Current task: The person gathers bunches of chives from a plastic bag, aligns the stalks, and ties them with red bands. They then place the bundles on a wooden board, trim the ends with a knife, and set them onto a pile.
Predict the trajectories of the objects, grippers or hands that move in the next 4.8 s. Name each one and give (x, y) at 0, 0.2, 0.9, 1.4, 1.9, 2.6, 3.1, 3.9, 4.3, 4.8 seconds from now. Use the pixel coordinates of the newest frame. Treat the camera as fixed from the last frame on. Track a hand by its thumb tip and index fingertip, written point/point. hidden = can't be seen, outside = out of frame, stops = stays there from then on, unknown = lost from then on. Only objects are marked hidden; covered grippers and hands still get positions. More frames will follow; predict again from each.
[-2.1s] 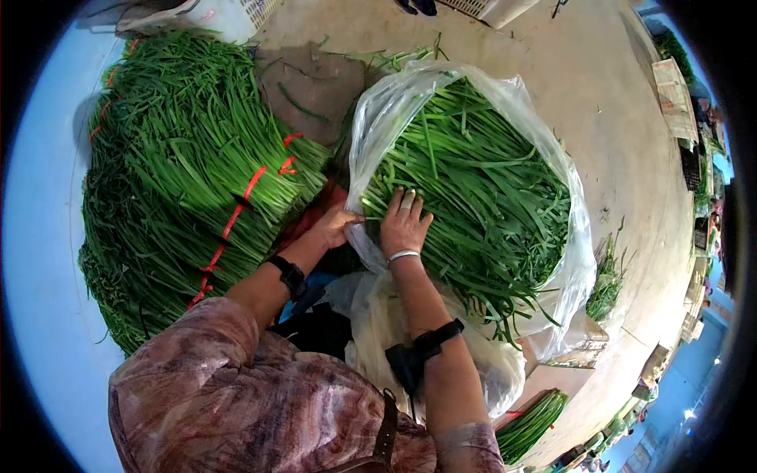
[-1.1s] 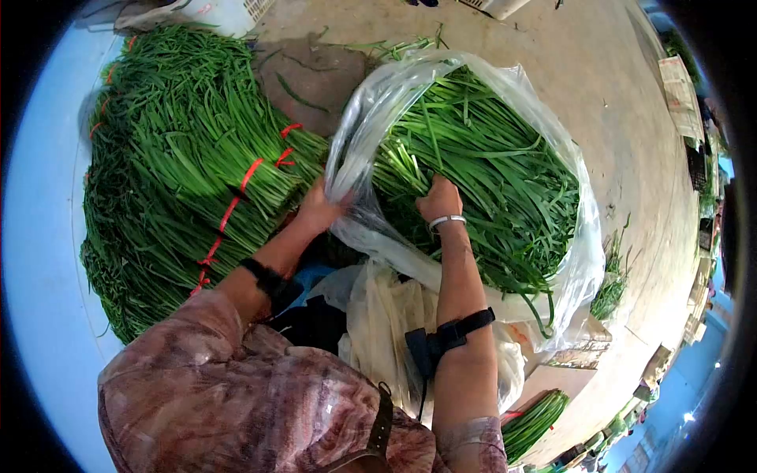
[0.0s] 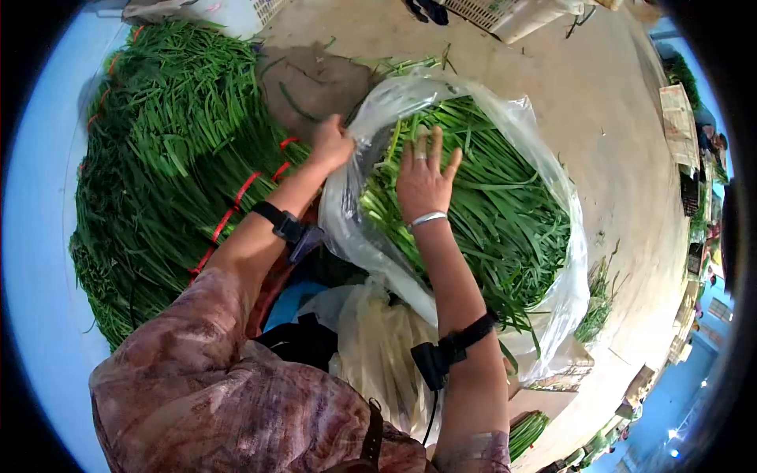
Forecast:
clear plastic bag of chives: (457, 207) (456, 206) (459, 215) (475, 218) stops
bunch of green chives: hidden hidden hidden (427, 170) (431, 175) (424, 187) (454, 204) (505, 208) (510, 212) (527, 219)
left hand: (348, 134)/(344, 121) (348, 126)/(345, 118) (350, 140)/(347, 126) (389, 177)/(378, 132) (403, 136)/(413, 143) (427, 173)/(420, 165) (478, 150)/(442, 138) (515, 165)/(486, 139) (462, 207)/(470, 183) (487, 202)/(485, 197)
right hand: (408, 161)/(413, 136) (401, 159)/(405, 131) (411, 171)/(405, 142) (421, 183)/(421, 132) (433, 192)/(440, 145) (415, 210)/(427, 127) (420, 225)/(477, 132) (484, 197)/(506, 171) (492, 204)/(514, 176) (514, 205)/(534, 182)

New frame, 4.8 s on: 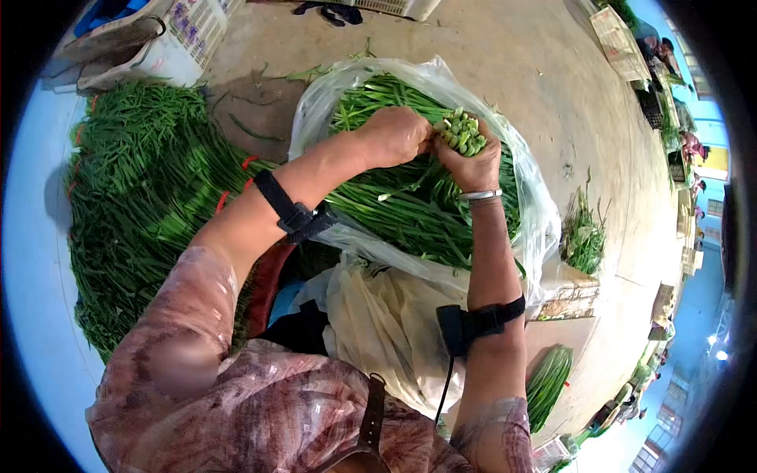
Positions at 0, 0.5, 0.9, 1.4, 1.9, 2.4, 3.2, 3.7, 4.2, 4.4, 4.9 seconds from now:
bunch of green chives: (454, 148) (465, 153) (533, 218) (580, 330) outside outside outside outside outside outside outside
left hand: (416, 146)/(413, 143) (424, 190)/(429, 153) (381, 170)/(385, 170) (384, 168)/(380, 176) (571, 343)/(594, 356) unknown
right hand: (434, 137)/(448, 114) (447, 141)/(460, 123) (591, 210)/(612, 199) (635, 415)/(652, 395) unknown

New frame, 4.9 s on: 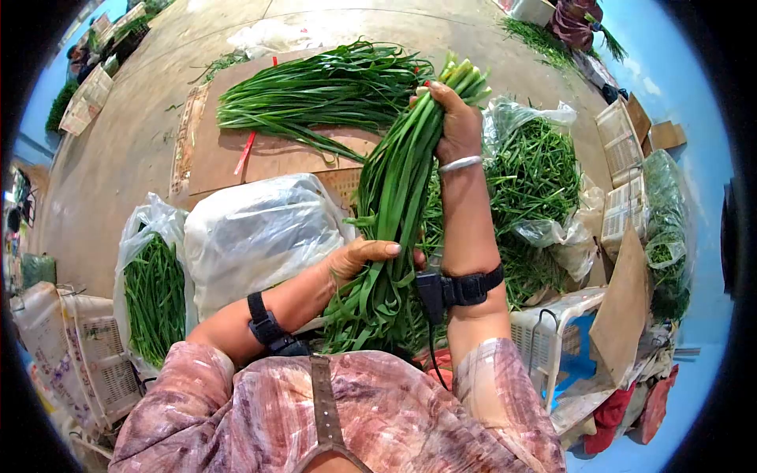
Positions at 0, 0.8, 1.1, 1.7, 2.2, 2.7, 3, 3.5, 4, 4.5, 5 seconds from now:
bunch of green chives: (396, 201) (421, 186) (393, 167) (275, 250) (281, 248) (285, 245) (286, 245) (285, 243) (283, 245) (267, 243) (270, 241)
single chive leaf: hidden hidden hidden hidden hidden hidden hidden hidden (351, 267) (366, 273) hidden
left hand: (398, 244)/(420, 234) (385, 259)/(396, 255) (331, 226)/(341, 208) (231, 314)/(243, 310) (231, 311)/(251, 313) (241, 313)/(258, 311) (244, 314)/(258, 315) (244, 313)/(260, 311) (236, 310)/(252, 314) stops
right hand: (436, 80)/(431, 81) (542, 124)/(501, 98) (527, 145)/(512, 127) (395, 235)/(388, 234) (402, 239)/(406, 227) (413, 227)/(415, 236) (411, 231)/(414, 238) (412, 191)/(412, 198) (449, 238)/(455, 225) (427, 241)/(426, 246) (461, 231)/(473, 216)

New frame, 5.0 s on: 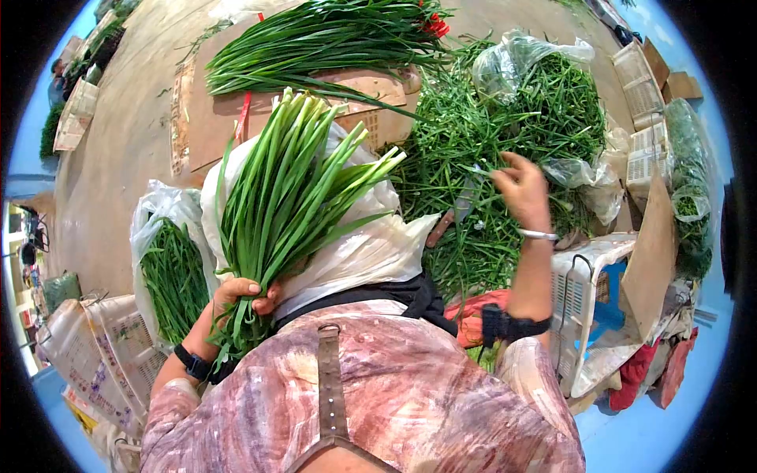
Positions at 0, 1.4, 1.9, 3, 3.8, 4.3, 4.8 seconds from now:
bunch of green chives: (282, 203) (280, 211) (282, 212) (295, 218) (299, 217) (296, 212) (288, 195)
left hand: (253, 287)/(273, 285) (259, 290)/(278, 279) (262, 300)/(276, 292) (254, 271)/(254, 248) (248, 258)/(233, 220) (251, 256)/(240, 219) (245, 271)/(248, 247)
right hand: (492, 172)/(504, 155) (469, 160)/(464, 155) (369, 99)/(366, 103) (390, 164)/(387, 149) (441, 157)/(432, 153) (490, 163)/(499, 154) (385, 109)/(382, 122)

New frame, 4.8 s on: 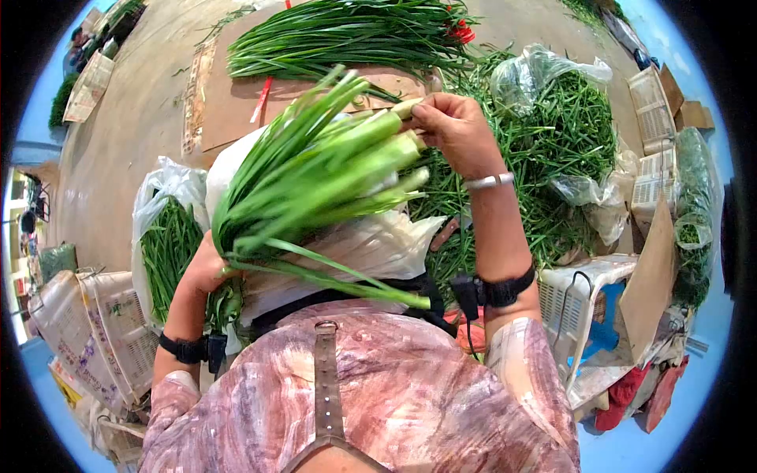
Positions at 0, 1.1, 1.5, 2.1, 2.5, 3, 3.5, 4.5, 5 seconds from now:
bunch of green chives: (302, 183) (266, 208) (270, 207) (277, 209) (288, 208) (268, 218) (285, 204) (233, 195) (268, 183)
single chive leaf: (337, 281) (331, 247) (325, 248) (329, 261) (514, 169) hidden hidden hidden hidden
left hand: (250, 256)/(256, 232) (247, 268)/(268, 278) (251, 271)/(286, 262) (257, 276)/(288, 264) (278, 284)/(293, 275) (263, 281)/(275, 263) (261, 277)/(267, 262) (177, 230)/(172, 188) (220, 230)/(205, 190)
right hand: (411, 107)/(406, 119) (384, 234)/(392, 204) (375, 247)/(369, 234) (404, 238)/(395, 229) (561, 208)/(563, 190) (362, 117)/(362, 115) (468, 159)/(469, 161) (371, 104)/(337, 86) (408, 216)/(397, 197)

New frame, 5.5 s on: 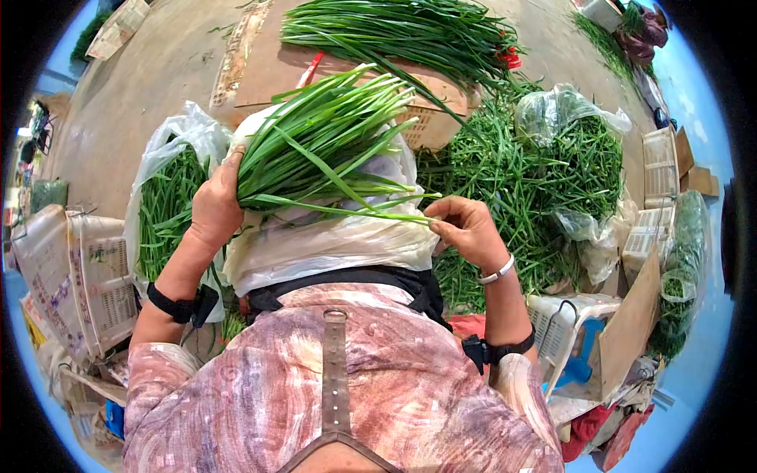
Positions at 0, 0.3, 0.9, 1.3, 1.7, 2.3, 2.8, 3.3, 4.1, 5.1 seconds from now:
bunch of green chives: (307, 151) (310, 149) (304, 153) (293, 170) (293, 170) (299, 175) (296, 185) (294, 187) (301, 185) (256, 173)
left hand: (237, 183)/(240, 140) (245, 190)/(243, 143) (237, 183)/(245, 143) (230, 182)/(241, 143) (233, 180)/(245, 143) (240, 182)/(253, 148) (241, 188)/(249, 148) (245, 191)/(253, 155) (242, 181)/(258, 150) (218, 149)/(231, 97)
right hand: (431, 225)/(428, 216) (439, 223)/(433, 211) (524, 203)/(527, 185) (395, 208)/(384, 169) (399, 206)/(393, 191) (400, 170)/(390, 146) (386, 263)/(369, 236) (384, 150)/(370, 139) (419, 140)/(419, 88) (287, 216)/(296, 87)

